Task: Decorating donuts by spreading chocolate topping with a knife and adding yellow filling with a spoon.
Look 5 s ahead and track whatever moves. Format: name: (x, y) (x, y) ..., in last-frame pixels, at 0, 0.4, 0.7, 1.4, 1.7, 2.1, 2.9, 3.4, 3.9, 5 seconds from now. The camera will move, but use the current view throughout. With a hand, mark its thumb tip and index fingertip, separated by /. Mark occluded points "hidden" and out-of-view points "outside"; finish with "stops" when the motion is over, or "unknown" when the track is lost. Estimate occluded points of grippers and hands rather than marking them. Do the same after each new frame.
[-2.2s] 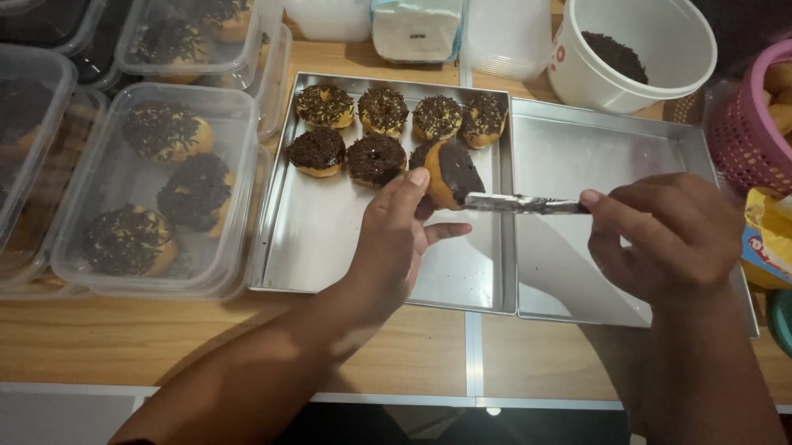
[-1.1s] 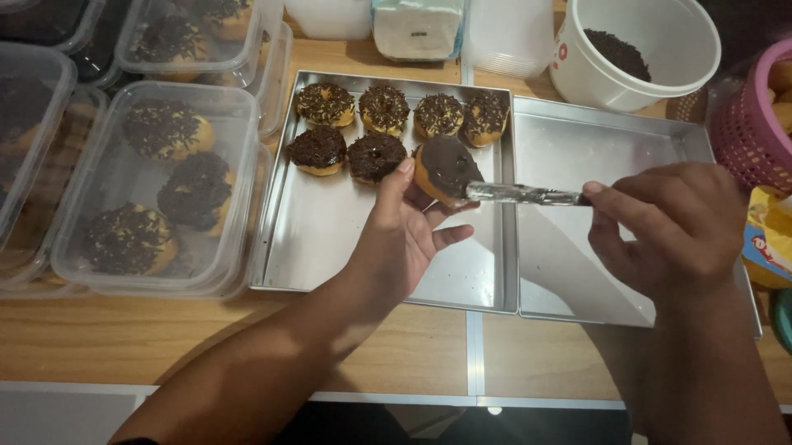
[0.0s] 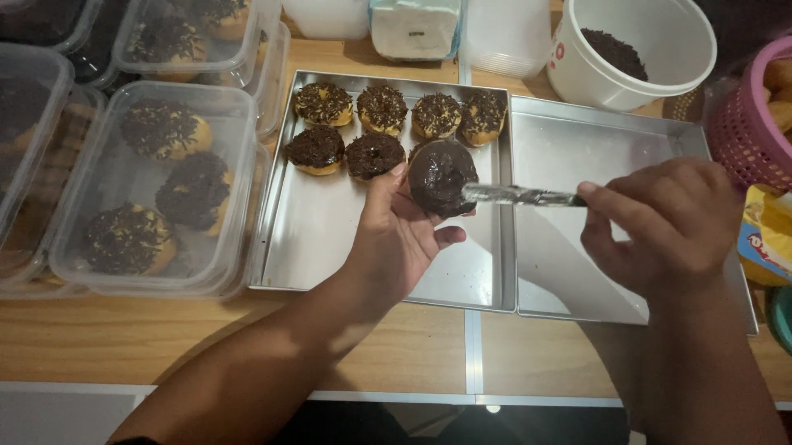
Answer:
chocolate-glazed donut: (442, 178) (441, 184) (448, 192) (467, 182) (485, 191) (483, 191) (489, 196) (484, 194) (488, 204) (449, 179)
chocolate-smeared knife: (542, 198) (554, 188) (548, 192) (570, 171) (574, 171) (569, 189) (570, 176) (556, 197) (570, 195) (553, 174)
left hand: (404, 170)/(443, 165) (405, 169)/(451, 162) (413, 177)/(460, 166) (425, 175)/(469, 163) (466, 216)/(470, 191) (468, 217)/(470, 198) (474, 223)/(471, 201) (469, 220)/(471, 196) (472, 228)/(477, 205) (421, 171)/(473, 177)
right hand: (607, 189)/(585, 192) (624, 183)/(601, 185) (614, 180)/(590, 189) (630, 178)/(619, 176) (642, 180)/(612, 178) (639, 184)/(620, 195) (644, 174)/(618, 181) (630, 189)/(604, 194) (644, 188)/(619, 194) (615, 175)/(597, 174)

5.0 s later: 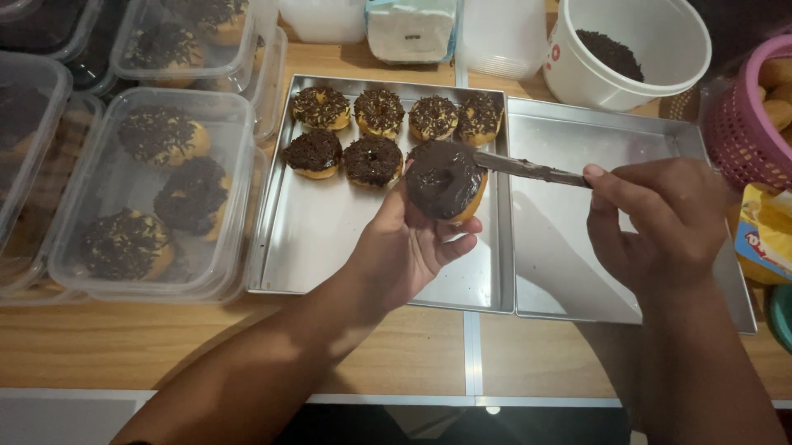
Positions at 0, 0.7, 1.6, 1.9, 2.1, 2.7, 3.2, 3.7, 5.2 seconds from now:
chocolate-glazed donut: (445, 180) (443, 175) (447, 175) (448, 176) (452, 179) (449, 179) (453, 177) (451, 165) (454, 173)
chocolate-smeared knife: (548, 174) (547, 189) (551, 189) (541, 191) (559, 180) (553, 191) (552, 182) (541, 190) outside
left hand: (417, 172)/(469, 178) (410, 172)/(460, 173) (415, 170)/(464, 177) (415, 171)/(465, 178) (422, 172)/(468, 181) (417, 171)/(466, 181) (414, 170)/(465, 172) (414, 163)/(459, 159) (416, 172)/(455, 165)
right hand: (609, 174)/(592, 174) (608, 182)/(590, 192) (606, 181)/(597, 189) (599, 178)/(587, 190) (620, 171)/(604, 184) (610, 181)/(598, 187) (599, 181)/(599, 183) (600, 180)/(591, 189) outside

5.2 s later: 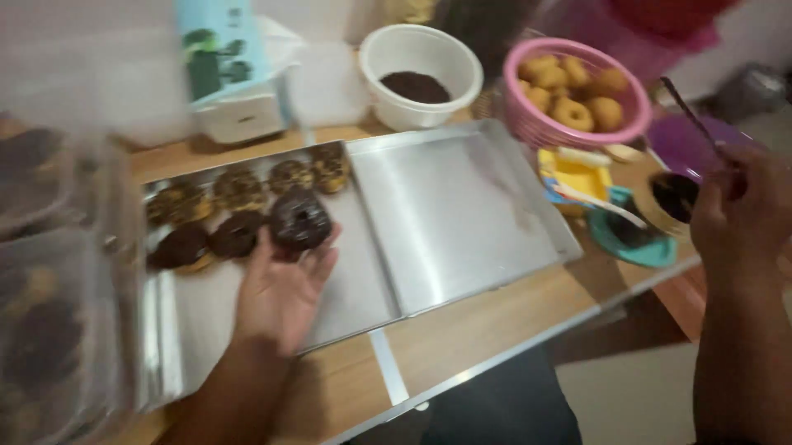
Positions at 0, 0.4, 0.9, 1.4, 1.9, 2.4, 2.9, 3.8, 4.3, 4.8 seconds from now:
chocolate-glazed donut: (299, 221) (285, 229) (290, 228) (303, 235) (370, 287) (395, 300) (434, 44) hidden hidden hidden
chocolate-smeared knife: (699, 126) (694, 180) (673, 194) (635, 190) (635, 190) (635, 190) hidden hidden hidden hidden
left hand: (263, 233)/(301, 214) (256, 237)/(289, 218) (259, 235)/(293, 216) (270, 244)/(303, 227) (330, 267)/(388, 275) (359, 280)/(415, 287) (319, 262)/(408, 288) (326, 266)/(410, 304) stops
right hand: (729, 173)/(726, 147) (715, 214)/(713, 205) (699, 219)/(696, 205) (700, 229)/(718, 209) (413, 292)/(393, 238) (412, 322)/(387, 267) (438, 48)/(449, 30) (367, 77)/(371, 79) (370, 76)/(388, 83) (402, 83)/(418, 94)

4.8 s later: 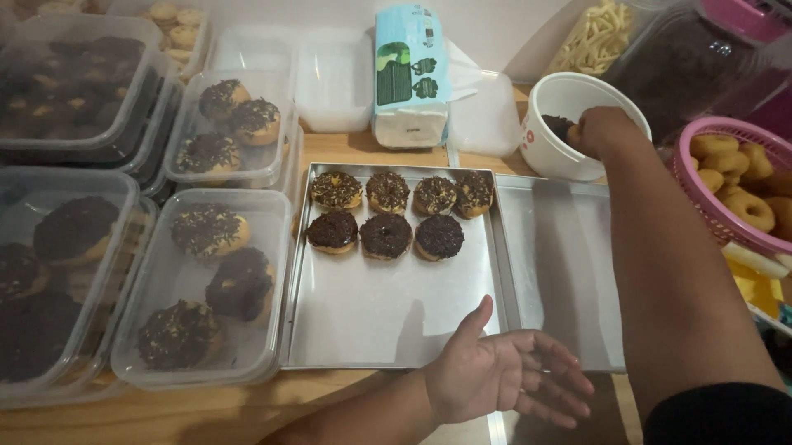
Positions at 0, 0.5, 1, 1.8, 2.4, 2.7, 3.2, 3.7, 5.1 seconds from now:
chocolate-glazed donut: hidden (608, 105) (610, 107) (567, 120) (654, 106) (589, 199) (517, 245) (476, 266) (484, 272)
left hand: (490, 296)/(570, 367) (491, 297)/(573, 368) (492, 302)/(572, 372) (493, 300)/(571, 366) (497, 301)/(573, 368) (505, 309)/(579, 378) (517, 315)/(587, 392) (533, 331)/(590, 415) (561, 380)/outside
right hand: (577, 132)/(586, 145) (632, 98)/(598, 96) (628, 97)/(616, 92) (562, 130)/(568, 111) (673, 114)/(645, 105) (626, 214)/(572, 179) (527, 267)/(525, 221) (489, 293)/(481, 245) (510, 328)/(481, 307)

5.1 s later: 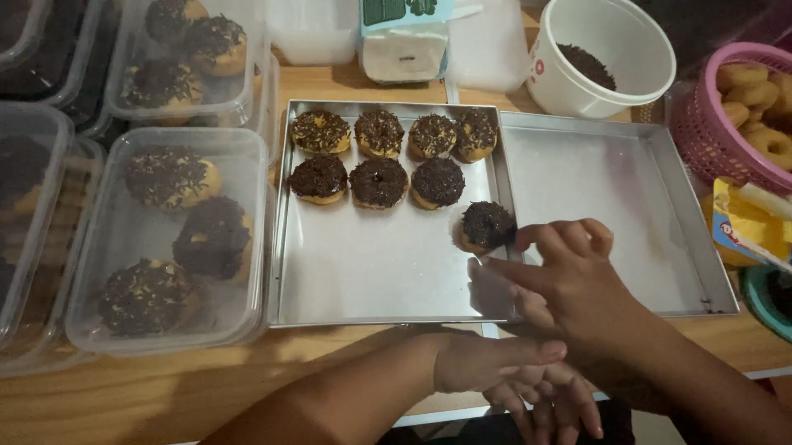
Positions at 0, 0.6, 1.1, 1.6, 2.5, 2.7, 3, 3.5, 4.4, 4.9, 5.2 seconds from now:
chocolate-glazed donut: (486, 227) (480, 194) stops
plain golden donut: hidden hidden hidden hidden (783, 133) (665, 212) (597, 296) (581, 314) (577, 313) stops
white plastic spoon: (765, 255) (765, 255) (765, 255) (765, 255) (765, 255) (765, 255) (765, 255) (765, 255) (765, 255) (782, 260) (763, 254)
left hand: (570, 342)/(595, 431) (565, 339)/(594, 426) (565, 338)/(591, 426) (558, 345)/(587, 428) (516, 307)/(583, 385) (497, 297)/(557, 323) (525, 288)/(539, 264) (576, 350)/(580, 279) (569, 350)/(569, 279) (563, 347)/(564, 277) (563, 346)/(565, 276)
right hand: (514, 288)/(482, 266) (505, 253)/(486, 228) (514, 236)/(499, 214) outside outside/(776, 152) (676, 238)/(681, 230) (614, 316)/(615, 308) (612, 353)/(616, 336) outside outside outside

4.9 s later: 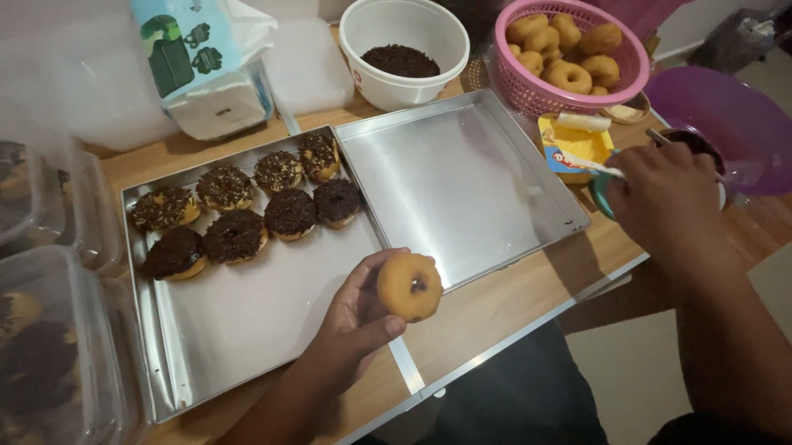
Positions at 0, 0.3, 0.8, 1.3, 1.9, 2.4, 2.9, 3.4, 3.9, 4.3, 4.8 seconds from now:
plain golden donut: (410, 287) (411, 287) (412, 287) (412, 288) (412, 289) (412, 290) (410, 289) (412, 290) (420, 298) (420, 306) (422, 315)
white plastic spoon: (600, 167) (593, 165) (604, 149) (602, 142) (594, 159) (598, 144) (601, 151) (566, 202) (492, 281) (488, 274) (474, 307)
left hand: (401, 323)/(403, 258) (400, 323)/(405, 256) (403, 324)/(408, 259) (402, 325)/(407, 258) (403, 325)/(407, 260) (401, 325)/(408, 262) (402, 324)/(406, 260) (407, 331)/(403, 262) (420, 342)/(419, 268) (418, 351)/(419, 276) (421, 361)/(421, 286)
right hand: (620, 182)/(623, 171) (636, 180)/(624, 177) (647, 161)/(641, 167) (635, 162)/(629, 156) (631, 175)/(612, 161) (630, 170)/(622, 157) (636, 173)/(625, 166) (591, 218)/(579, 221) (555, 281)/(528, 268) (547, 285)/(528, 263) (532, 309)/(509, 287)

